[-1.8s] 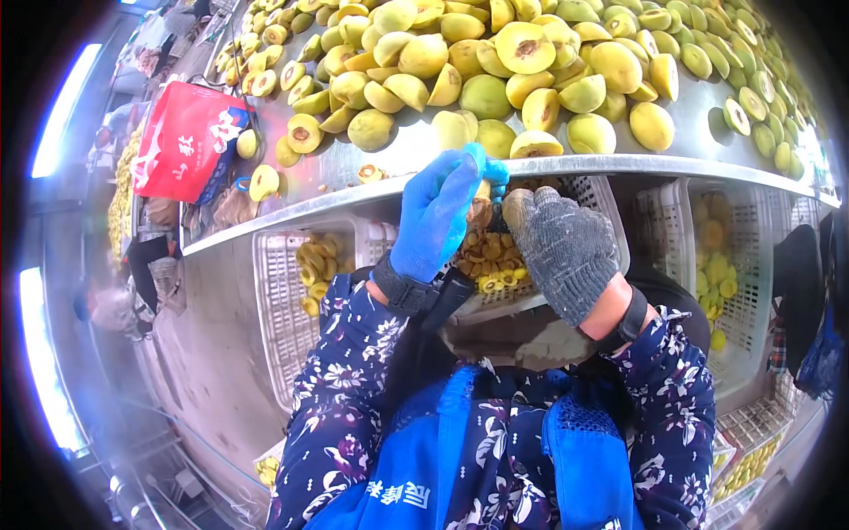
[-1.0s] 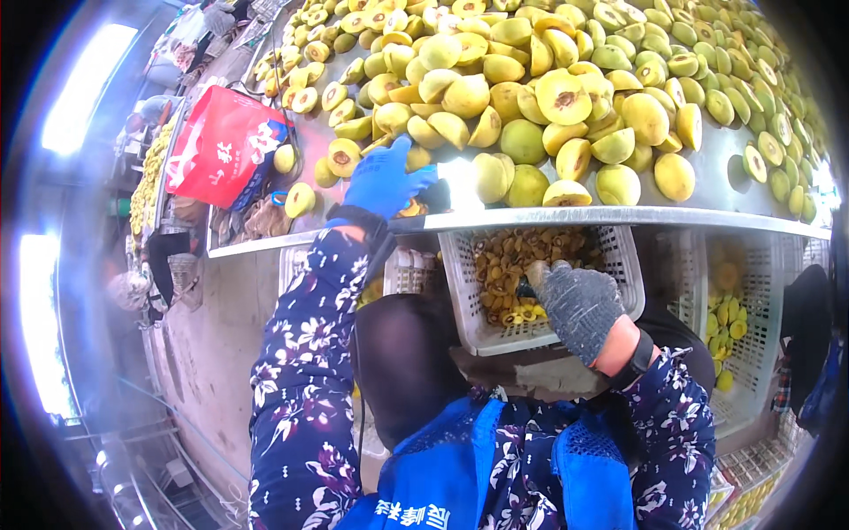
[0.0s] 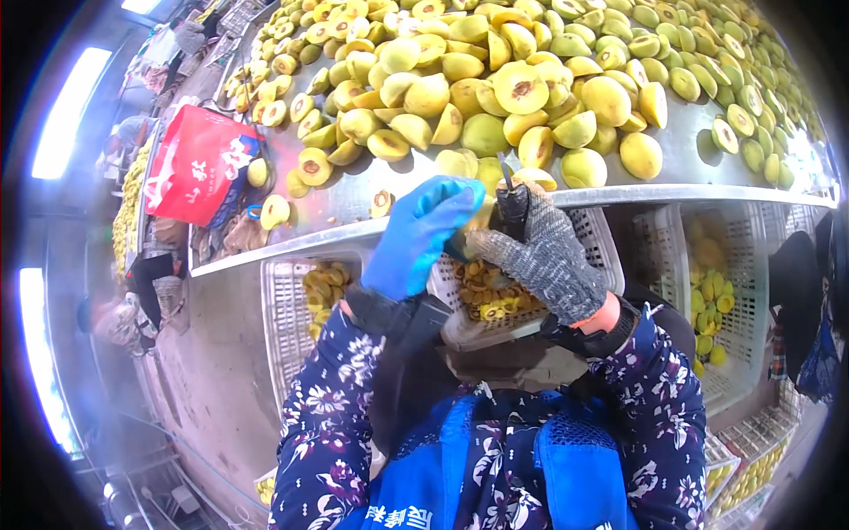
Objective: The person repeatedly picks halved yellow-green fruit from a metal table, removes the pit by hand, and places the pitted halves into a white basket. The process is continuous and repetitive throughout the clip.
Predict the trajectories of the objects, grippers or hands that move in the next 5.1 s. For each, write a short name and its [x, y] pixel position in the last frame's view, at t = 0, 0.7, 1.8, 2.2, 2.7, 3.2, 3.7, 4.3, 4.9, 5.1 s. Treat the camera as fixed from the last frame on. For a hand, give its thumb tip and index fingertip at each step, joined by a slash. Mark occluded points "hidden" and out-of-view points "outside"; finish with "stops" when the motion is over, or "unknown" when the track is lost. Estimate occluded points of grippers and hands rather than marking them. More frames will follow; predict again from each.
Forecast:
black-handled loop pitting tool: [512, 205] [517, 200] [478, 237] [475, 246] [472, 261] [473, 264] [482, 280] [483, 290] [481, 294] [487, 308]
yellow-green peach half: [474, 219] [489, 210] [438, 213] [444, 223] [458, 229] [456, 222] [450, 229] [453, 237] [453, 240] [460, 254]
left hand: [461, 197]/[471, 186] [462, 210]/[483, 178] [409, 181]/[457, 165] [425, 194]/[465, 186] [437, 199]/[472, 198] [466, 219]/[472, 189] [482, 225]/[479, 195] [495, 241]/[497, 213] [496, 246]/[498, 219] [501, 271]/[509, 240]
right hand: [468, 235]/[492, 208] [485, 240]/[482, 210] [470, 256]/[482, 230] [472, 262]/[477, 239] [462, 285]/[472, 258] [451, 289]/[462, 254] [462, 303]/[471, 260] [461, 309]/[468, 265] [458, 320]/[461, 280] [469, 337]/[461, 299]

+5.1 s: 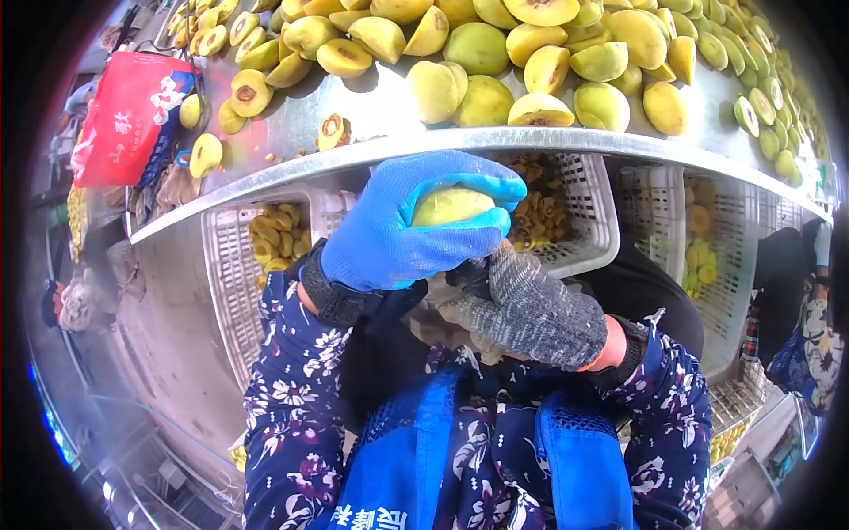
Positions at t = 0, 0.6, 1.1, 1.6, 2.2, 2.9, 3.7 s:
black-handled loop pitting tool: [471, 272] [492, 287] [491, 287] hidden hidden hidden [469, 228]
yellow-green peach half: [452, 209] [467, 212] [470, 212] [462, 239] [462, 268] [406, 333] [433, 176]
left hand: [501, 230]/[512, 187] [518, 244]/[529, 207] [512, 246]/[528, 203] [498, 298]/[540, 211] [491, 315]/[533, 247] [459, 397]/[530, 286] [377, 124]/[453, 100]
right hand: [449, 310]/[436, 258] [463, 342]/[455, 302] [459, 337]/[457, 312] [475, 362]/[465, 349] [477, 413]/[473, 390] [457, 456]/[427, 429] [450, 250]/[471, 210]

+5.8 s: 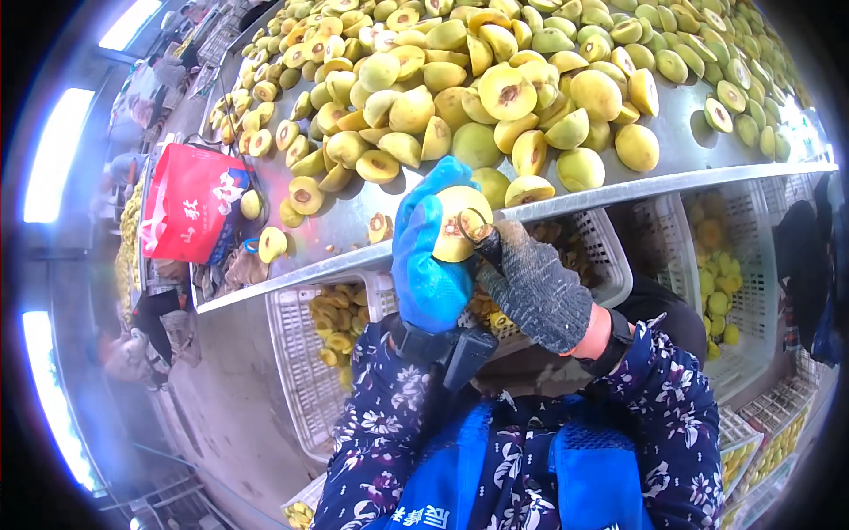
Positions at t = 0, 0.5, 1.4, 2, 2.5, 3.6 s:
black-handled loop pitting tool: [488, 246] [473, 261] [478, 270] [475, 296] [482, 311] [490, 319]
pale yellow peach half: [459, 223] [453, 237] [467, 240] [473, 251] [469, 265] [470, 272]
left hand: [421, 202]/[447, 170] [431, 214]/[445, 180] [431, 207]/[465, 196] [443, 224]/[468, 210] [494, 248]/[505, 247] [479, 243]/[517, 256]
right hand: [482, 266]/[489, 237] [477, 280]/[475, 257] [470, 288]/[479, 268] [461, 327]/[458, 286] [469, 349]/[457, 312] [494, 366]/[471, 365]

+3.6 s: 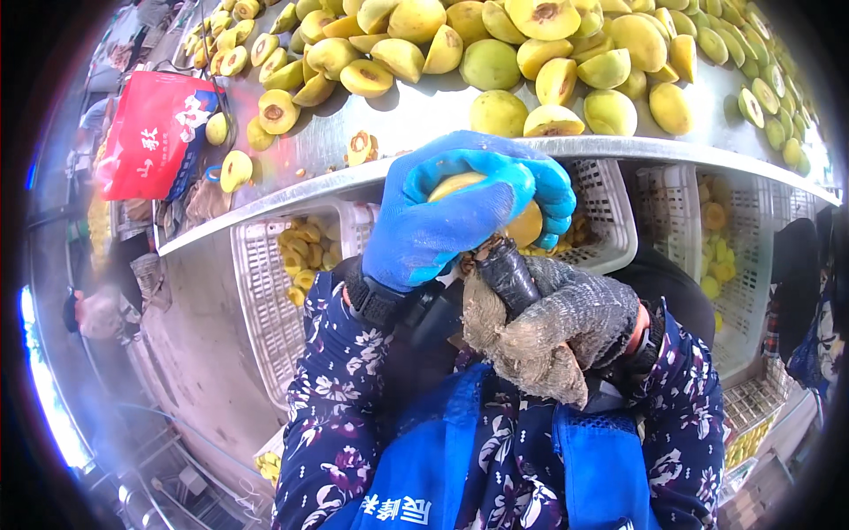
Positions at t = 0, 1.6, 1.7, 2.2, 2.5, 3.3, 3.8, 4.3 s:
black-handled loop pitting tool: [505, 273] [493, 214] [490, 212] [486, 184] [523, 211] [524, 217] [559, 184] [522, 170]
pale yellow peach half: [487, 208] [486, 186] [486, 186] [479, 176] [444, 168] hidden hidden hidden
greenish peach half: [497, 114] [497, 114] [497, 114] [497, 114] [497, 114] [507, 109] [485, 109] [466, 126]
left hand: [509, 169]/[548, 195] [464, 144]/[494, 137] [466, 146]/[493, 138] [475, 142]/[492, 128] [402, 105]/[456, 114] [505, 127]/[502, 94] [486, 107]/[480, 80] [411, 76]/[474, 73]
right hand: [511, 338]/[474, 330] [504, 233]/[500, 201] [510, 228]/[504, 199] [517, 189]/[517, 187] [549, 215]/[545, 211] [553, 222]/[549, 215] [558, 197]/[566, 163] [507, 194]/[514, 160]

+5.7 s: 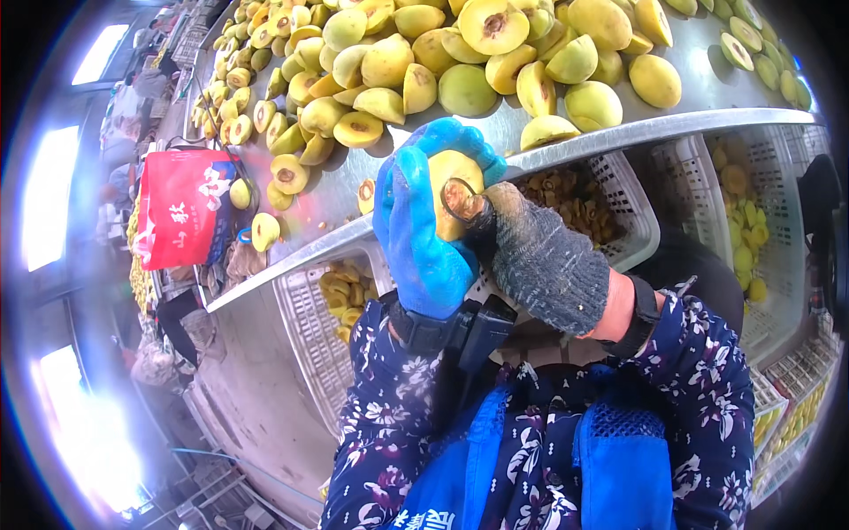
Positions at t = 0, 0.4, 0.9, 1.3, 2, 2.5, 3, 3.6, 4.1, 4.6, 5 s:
black-handled loop pitting tool: [482, 224] [488, 239] [503, 267] [518, 276] [546, 264] [538, 260] [519, 196] [505, 212] [505, 243] [515, 274] [515, 260]
greenish peach half: [454, 192] [466, 205] [492, 225] [497, 225] hidden hidden hidden hidden hidden hidden hidden
yellow peach half: [549, 132] [549, 132] [549, 132] [549, 132] [549, 132] [534, 125] [479, 179] [475, 192] [495, 212] [500, 229] [475, 208]
left hand: [388, 160]/[454, 132] [424, 166]/[480, 157] [478, 190]/[513, 187] [471, 178]/[527, 174] [354, 229]/[333, 194] [530, 129]/[535, 101] [493, 188]/[479, 147] [434, 155]/[481, 134] [477, 178]/[510, 173] [483, 196]/[527, 198] [443, 162]/[491, 150]
right hand: [482, 247]/[480, 211] [488, 267]/[485, 235] [486, 310]/[476, 261] [504, 336]/[494, 321] [572, 265]/[565, 258] [564, 261]/[556, 251] [514, 223]/[518, 184] [509, 236]/[503, 202] [497, 272]/[508, 242] [501, 323]/[499, 317] [529, 271]/[515, 244]

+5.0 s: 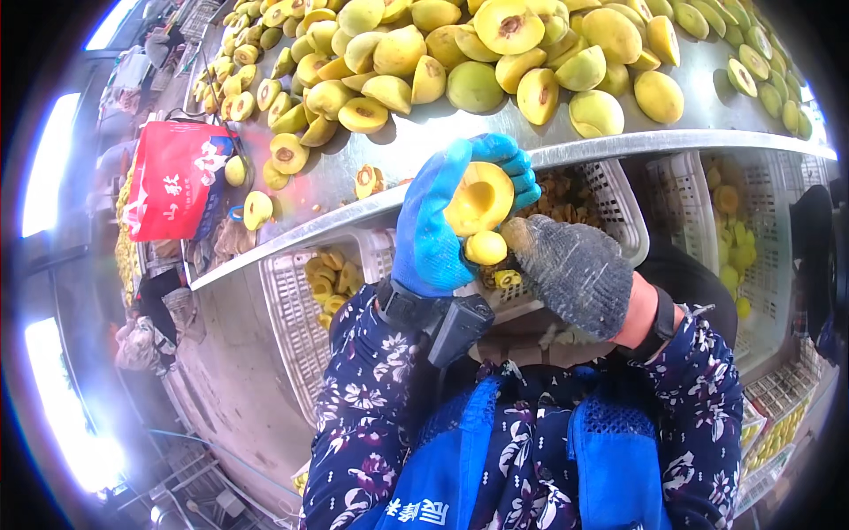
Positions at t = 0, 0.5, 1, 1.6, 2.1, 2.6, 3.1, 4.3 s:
black-handled loop pitting tool: [509, 254] [525, 263] [512, 261] [517, 189] [498, 202] [493, 218] [495, 239] [499, 272]
yellow peach half: [428, 79] [428, 79] [426, 69] [461, 155] [475, 179] [476, 194] [479, 200] [475, 217]
left hand: [449, 151]/[496, 145] [321, 222]/[295, 179] [414, 103]/[447, 61] [422, 143]/[452, 121] [457, 150]/[477, 135] [441, 150]/[481, 141] [454, 159]/[486, 141] [518, 221]/[528, 215]
right hand: [522, 267]/[510, 239] [549, 262]/[543, 255] [543, 261]/[534, 253] [502, 211]/[511, 180] [492, 225]/[495, 179] [483, 250]/[494, 211] [482, 263]/[486, 227] [480, 313]/[479, 282]

